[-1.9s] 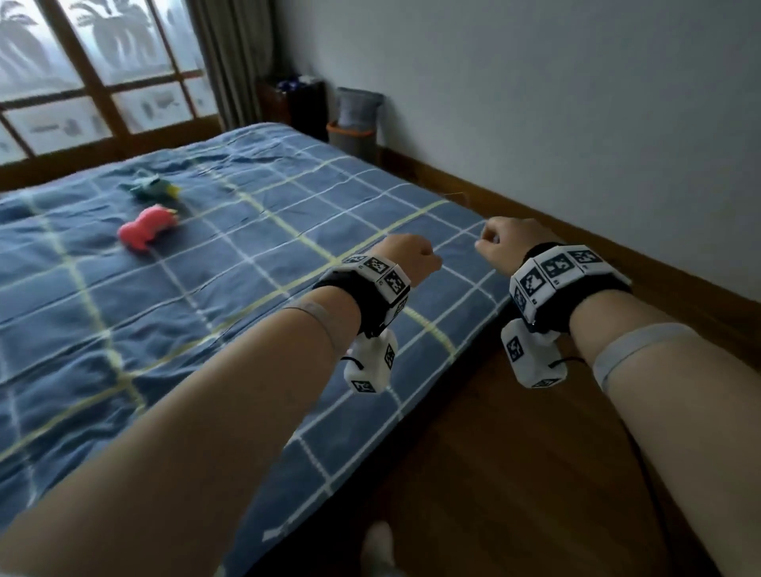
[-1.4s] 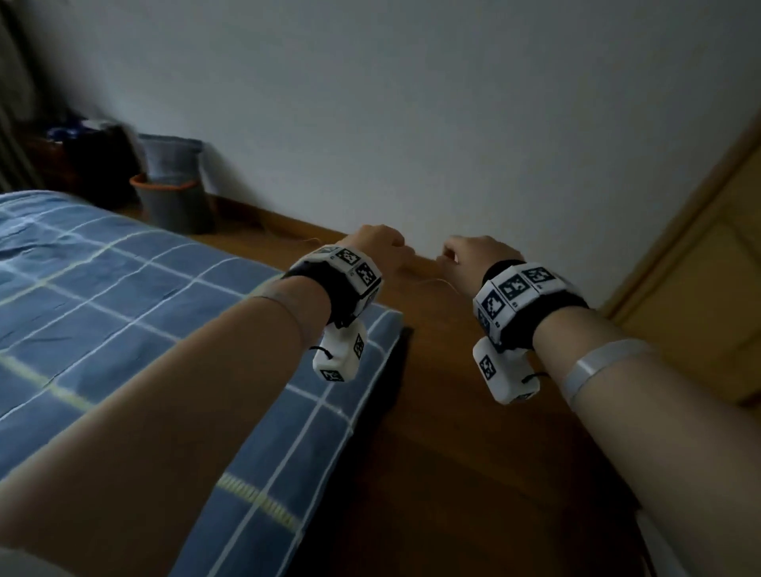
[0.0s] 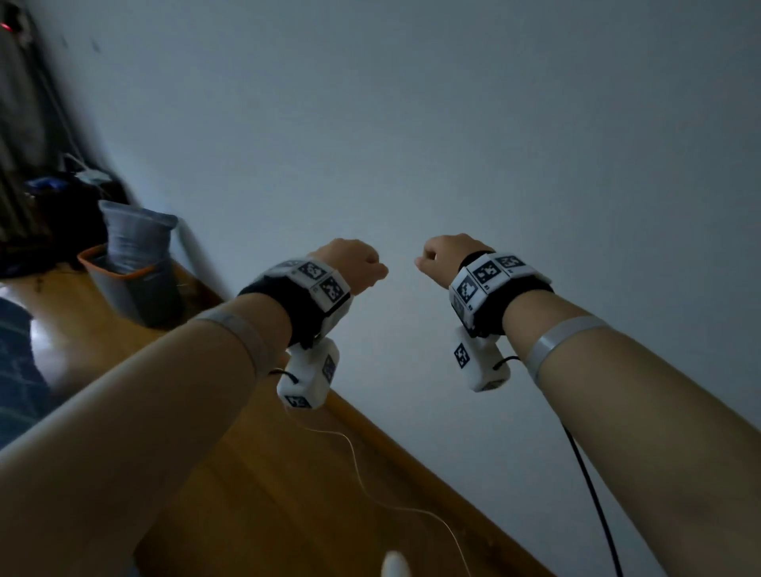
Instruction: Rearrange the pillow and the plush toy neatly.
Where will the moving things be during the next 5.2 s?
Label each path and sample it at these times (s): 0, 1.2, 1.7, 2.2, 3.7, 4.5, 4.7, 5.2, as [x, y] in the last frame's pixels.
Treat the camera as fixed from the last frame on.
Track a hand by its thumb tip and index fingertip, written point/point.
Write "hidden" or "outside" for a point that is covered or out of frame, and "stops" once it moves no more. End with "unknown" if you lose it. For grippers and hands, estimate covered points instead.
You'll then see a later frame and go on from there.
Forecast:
left hand: [381, 267]/[369, 283] [26, 108]/[23, 119] outside outside outside outside outside outside
right hand: [420, 258]/[433, 269] [48, 107]/[59, 116] outside outside outside outside outside outside

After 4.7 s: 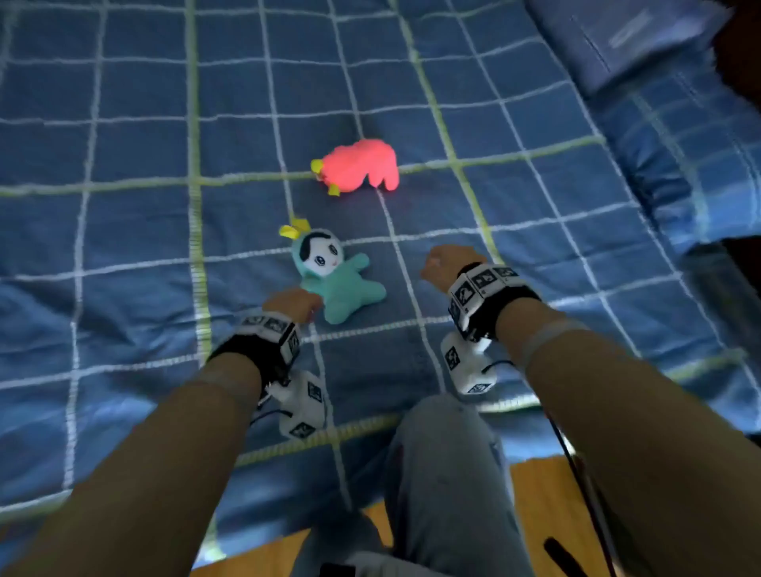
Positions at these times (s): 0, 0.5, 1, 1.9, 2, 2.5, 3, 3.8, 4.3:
teal plush doll with yellow ears: [331, 271] [331, 271] [328, 282] [466, 267] [523, 258] outside [694, 270] [646, 287] [644, 289]
pink plush deer with yellow ears: [358, 167] [358, 167] [358, 172] [551, 250] [605, 244] outside outside [746, 274] outside
left hand: [317, 302]/[316, 309] [347, 265]/[299, 281] [333, 277]/[288, 287] [460, 260]/[437, 259] [516, 251]/[492, 250] [747, 258]/[744, 255] [699, 268]/[666, 255] [645, 285]/[620, 275] [643, 286]/[619, 273]
right hand: [423, 265]/[429, 264] [361, 195]/[352, 160] [362, 184]/[359, 167] [541, 272]/[548, 239] [593, 267]/[603, 229] outside outside [727, 287]/[727, 283] [748, 274]/[753, 277]

